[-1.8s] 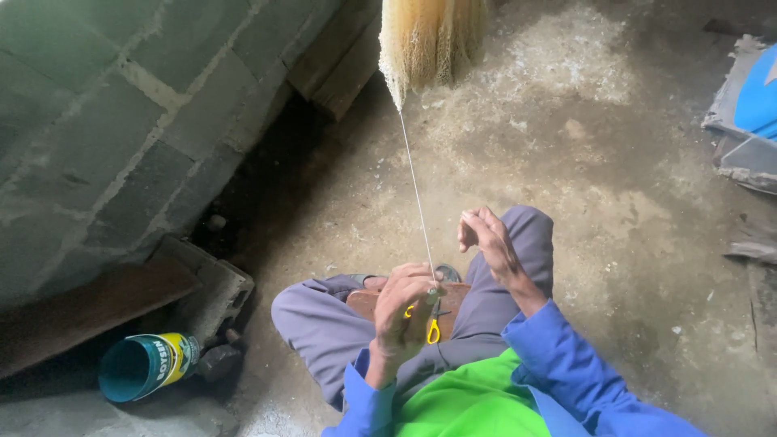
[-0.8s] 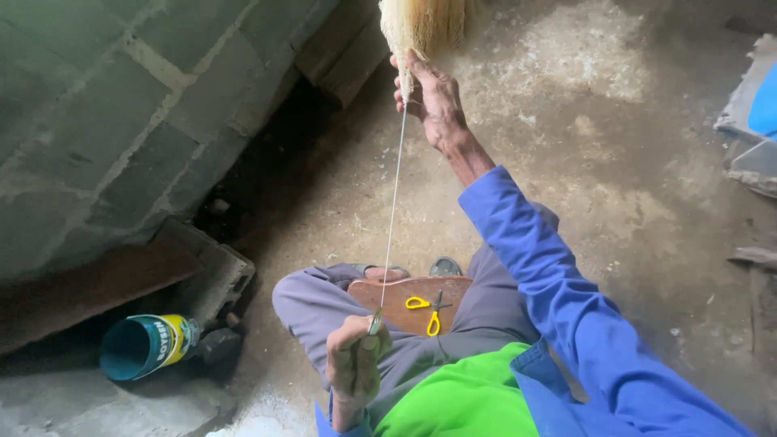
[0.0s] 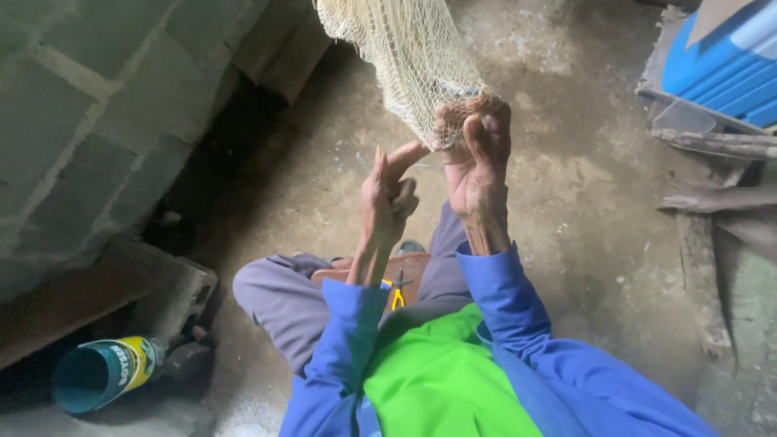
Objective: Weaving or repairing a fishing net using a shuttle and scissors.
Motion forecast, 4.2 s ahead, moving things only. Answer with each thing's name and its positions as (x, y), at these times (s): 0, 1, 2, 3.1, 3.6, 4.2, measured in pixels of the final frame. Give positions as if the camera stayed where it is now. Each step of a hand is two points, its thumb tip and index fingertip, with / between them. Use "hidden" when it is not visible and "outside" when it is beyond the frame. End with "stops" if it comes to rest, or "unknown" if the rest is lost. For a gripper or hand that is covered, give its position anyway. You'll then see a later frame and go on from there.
cream fishing net: (413, 63) (372, 119) (361, 135) (358, 142) (346, 154) (355, 152)
netting shuttle with white twine: hidden (328, 178) (324, 187) (109, 319) (81, 271) (287, 239)
left hand: (377, 153)/(414, 153) (377, 162)/(370, 158) (377, 183)/(359, 181) (172, 275)/(202, 270) (126, 224)/(173, 240) (316, 234)/(320, 243)
right hand: (473, 122)/(479, 102) (443, 160)/(444, 131) (422, 159)/(425, 141) (398, 161)/(401, 149) (398, 170)/(396, 154) (404, 170)/(402, 161)

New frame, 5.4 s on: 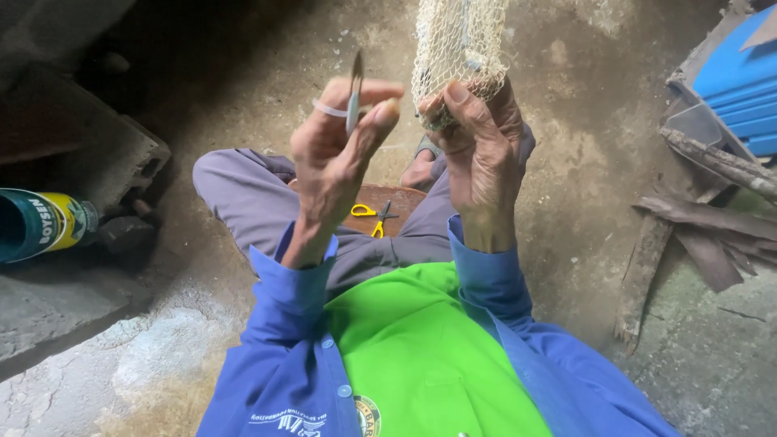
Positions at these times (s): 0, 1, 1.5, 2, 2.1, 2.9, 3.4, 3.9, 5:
netting shuttle with white twine: (353, 107) (379, 48) (387, 59) (381, 59) (361, 81) (339, 133) (338, 137) (382, 175) (316, 103)
left hand: (387, 117)/(387, 94) (402, 78)/(405, 68) (404, 90)/(409, 80) (403, 84)/(405, 83) (396, 102)/(400, 95) (396, 144)/(396, 128) (335, 157)/(339, 152) (369, 189)/(362, 178) (329, 107)/(358, 97)

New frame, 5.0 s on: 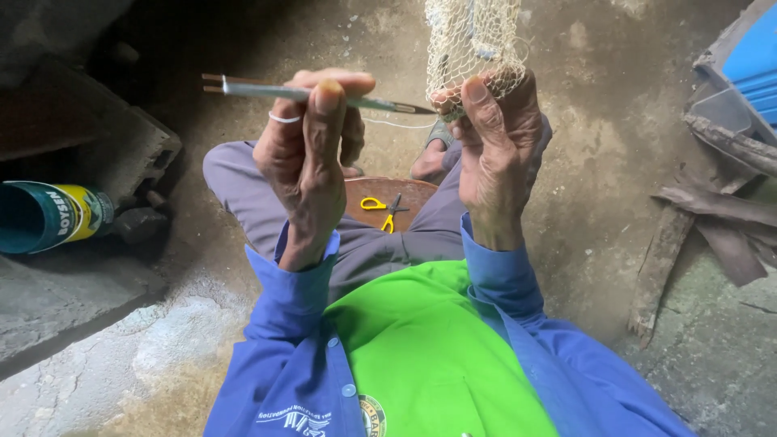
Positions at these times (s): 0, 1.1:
netting shuttle with white twine: (313, 96) (372, 55)
left hand: (326, 101)/(358, 88) (377, 61)/(403, 74)

